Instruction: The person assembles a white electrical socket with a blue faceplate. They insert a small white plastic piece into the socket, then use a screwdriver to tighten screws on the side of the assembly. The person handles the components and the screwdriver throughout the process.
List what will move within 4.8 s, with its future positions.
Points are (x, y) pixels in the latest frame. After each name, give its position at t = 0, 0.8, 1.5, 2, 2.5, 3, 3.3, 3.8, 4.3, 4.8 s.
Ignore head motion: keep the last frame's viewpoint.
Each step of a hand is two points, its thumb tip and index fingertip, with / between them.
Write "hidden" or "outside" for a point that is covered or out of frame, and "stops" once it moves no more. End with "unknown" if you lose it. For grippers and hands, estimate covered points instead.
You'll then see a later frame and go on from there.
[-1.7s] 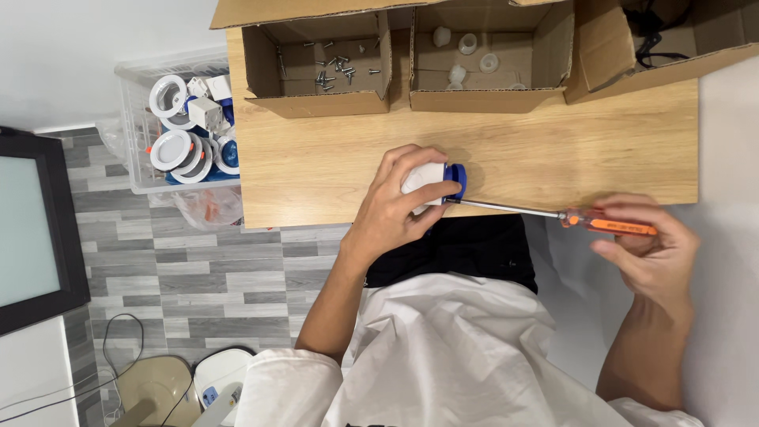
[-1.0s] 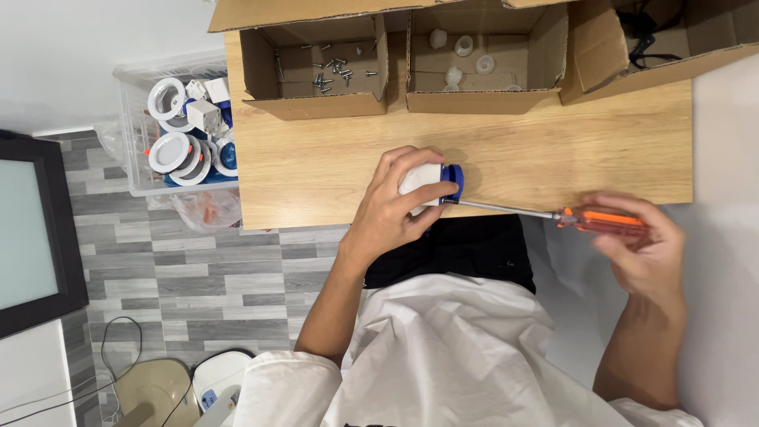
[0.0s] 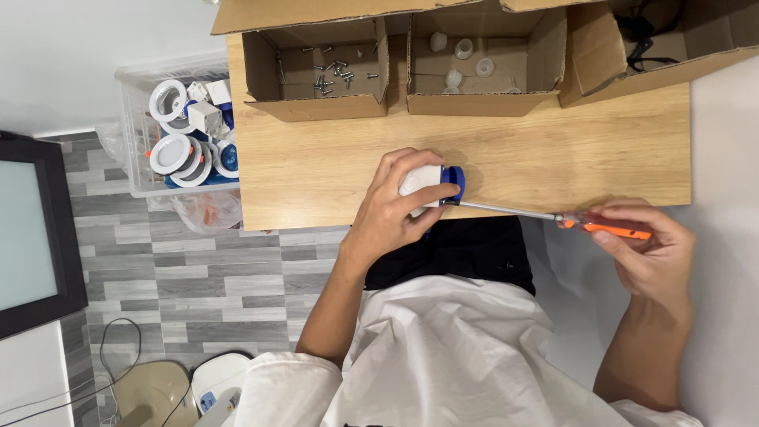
orange-handled screwdriver: (566, 219) (564, 221) (562, 224) (563, 226) (565, 220) (572, 222) (583, 225) (598, 236) (607, 231) (600, 224)
left hand: (448, 197)/(456, 191) (450, 198)/(456, 191) (447, 198)/(456, 192) (448, 198)/(457, 190) (439, 201)/(456, 191) (444, 197)/(457, 191) (453, 196)/(460, 192) (411, 169)/(414, 175) (384, 127)/(368, 129) (461, 218)/(440, 174)
right hand: (596, 234)/(607, 215) (618, 223)/(599, 199) (606, 219)/(595, 207) (611, 228)/(595, 210) (594, 241)/(603, 212) (603, 239)/(615, 224) (617, 249)/(632, 233) (638, 258)/(652, 247) (658, 253)/(665, 236) (668, 236)/(662, 225)

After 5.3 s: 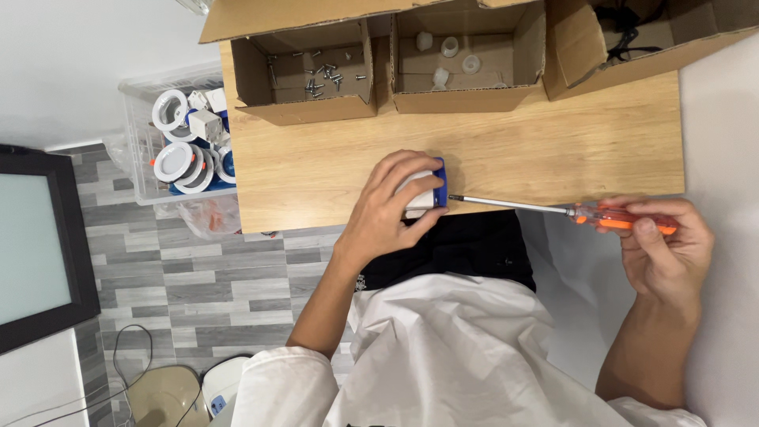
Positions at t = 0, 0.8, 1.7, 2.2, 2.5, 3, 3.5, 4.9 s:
orange-handled screwdriver: (576, 212) (561, 213) stops
left hand: (444, 204)/(440, 184) (438, 205)/(443, 194) (437, 204)/(444, 194) (434, 204)/(447, 193) (436, 204)/(447, 192) (434, 203)/(447, 192) (435, 204)/(446, 193) (428, 206)/(444, 194)
right hand: (639, 220)/(634, 210) (624, 212)/(614, 202) (603, 207)/(586, 211) (592, 242)/(594, 205) (592, 224)/(594, 211) (596, 212)/(590, 205) (600, 224)/(589, 203) (592, 237)/(606, 224)

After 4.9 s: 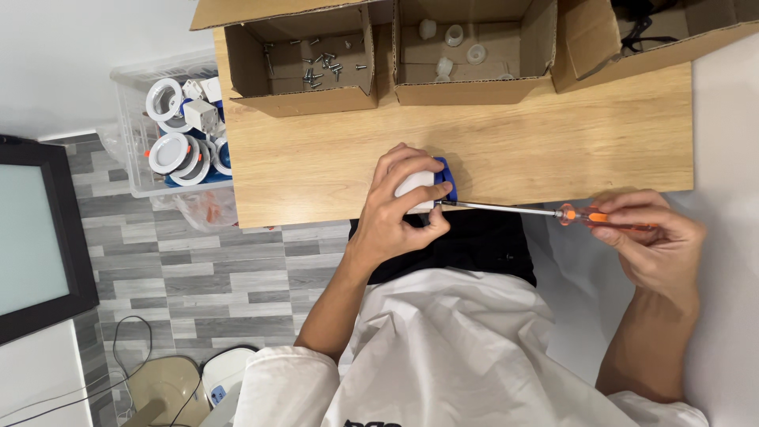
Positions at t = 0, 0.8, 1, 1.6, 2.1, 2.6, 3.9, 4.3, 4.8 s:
orange-handled screwdriver: (565, 213) (576, 215) (581, 212) (587, 166) (551, 147) (539, 134) (530, 131) (539, 122) (539, 122)
white socket base: (415, 190) (416, 190) (416, 190) (410, 187) (411, 182) (414, 175) (442, 167) stops
blue socket faceplate with flip lid: (446, 179) (440, 183) (439, 181) (440, 185) (441, 177) (438, 168) (421, 159) (465, 197) (463, 202)
left hand: (432, 201)/(449, 189) (432, 202)/(439, 200) (441, 201)/(439, 205) (329, 116)/(331, 114) (444, 191)/(418, 150) (455, 197)/(444, 137) (446, 195)/(426, 153) (476, 240)/(461, 193) (474, 243)/(458, 200)
right hand: (597, 233)/(614, 220) (621, 213)/(620, 212) (622, 228)/(634, 223) (630, 181)/(644, 178) (583, 164)/(598, 143) (560, 147)/(571, 136) (556, 140)/(561, 134) (518, 169)/(516, 151) (483, 174)/(479, 173)

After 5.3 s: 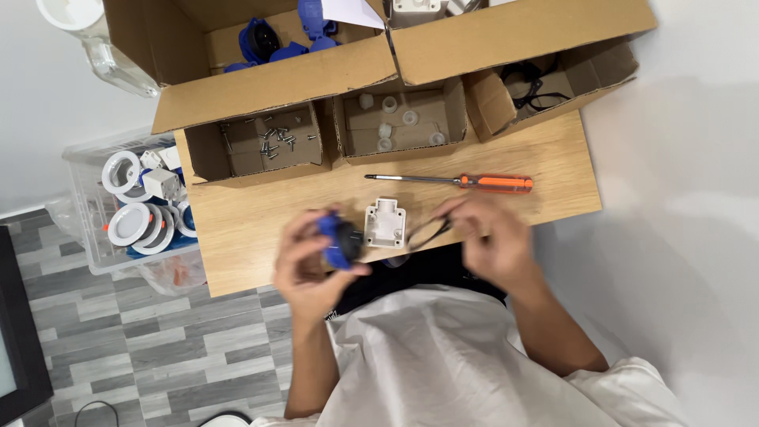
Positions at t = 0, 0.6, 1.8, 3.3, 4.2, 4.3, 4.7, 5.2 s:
orange-handled screwdriver: (460, 180) (460, 180) (431, 266) (394, 267) (389, 296) (395, 285) stops
blue socket faceplate with flip lid: (339, 241) (311, 257) (352, 255) (331, 246) (333, 255) (333, 252) (336, 250) (338, 246)
black rubber gasket: (428, 232) (578, 113) hidden hidden hidden hidden hidden hidden
left hand: (370, 268)/(331, 239) (272, 267)/(309, 237) (314, 235)/(359, 233) (300, 226)/(334, 226) (312, 228)/(347, 234) (308, 229)/(341, 231) stops
right hand: (452, 215)/(447, 214) (577, 93)/(570, 90) (442, 261)/(416, 258) (411, 267)/(378, 263) (406, 296)/(376, 285) (394, 288)/(370, 271) (404, 280)/(378, 270) (394, 284)/(369, 270)

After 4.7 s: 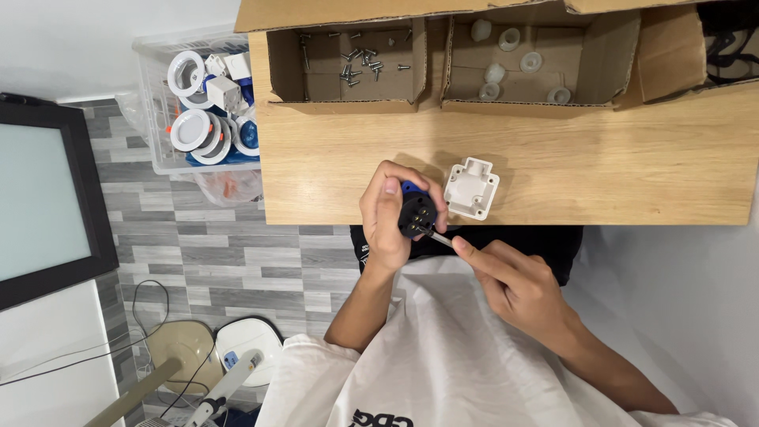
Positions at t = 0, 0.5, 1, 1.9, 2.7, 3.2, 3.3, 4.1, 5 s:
orange-handled screwdriver: (474, 254) (477, 262) (561, 247) (609, 172) (625, 169) stops
blue socket faceplate with flip lid: (416, 210) (421, 206) (363, 193) (397, 238) (476, 246) (483, 238) (477, 241) (451, 248) (456, 250)
left hand: (389, 179)/(423, 187) (394, 180)/(428, 186) (332, 191)/(358, 170) (361, 252)/(408, 208) (489, 278)/(467, 215) (492, 265)/(475, 208) (486, 277)/(474, 209) (422, 277)/(462, 214) (428, 274)/(463, 215)
right hand: (479, 256)/(454, 240) (469, 259)/(447, 239) (535, 241)/(526, 217) (588, 165)/(555, 155) (486, 285)/(503, 228) (482, 263)/(491, 213) (514, 249)/(498, 212) (530, 199)/(496, 214) (541, 203)/(505, 214)

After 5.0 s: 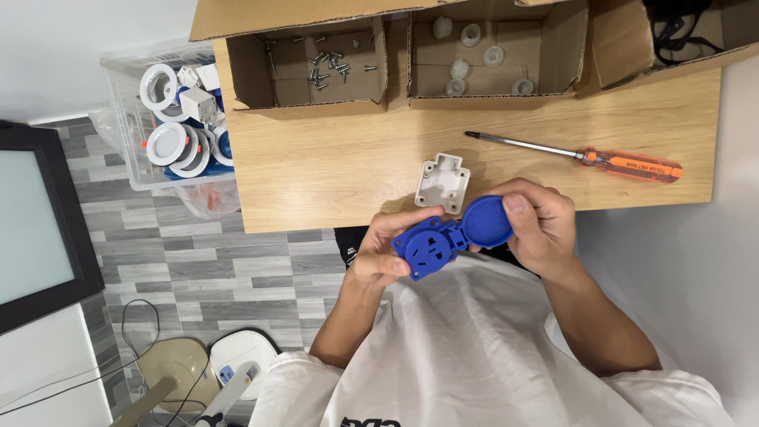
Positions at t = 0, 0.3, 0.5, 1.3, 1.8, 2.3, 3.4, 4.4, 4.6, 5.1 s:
blue socket faceplate with flip lid: (432, 246) (442, 239) (450, 242) (454, 232) (463, 227) (458, 235) (460, 243) (465, 244) (461, 241) (413, 219)
left hand: (408, 272)/(438, 211) (429, 270)/(441, 203) (452, 283)/(446, 206) (460, 241)/(457, 225) (468, 267)/(432, 206) (463, 271)/(442, 201) (466, 281)/(445, 197) (476, 288)/(446, 202) (467, 286)/(442, 207) (456, 237)/(440, 185)
right hand: (508, 194)/(476, 207) (514, 210)/(489, 202) (497, 254)/(489, 218) (466, 265)/(477, 207) (479, 251)/(483, 194) (464, 249)/(473, 230) (457, 264)/(465, 261) (460, 272)/(480, 252) (468, 253)/(471, 265) (483, 243)/(486, 222)

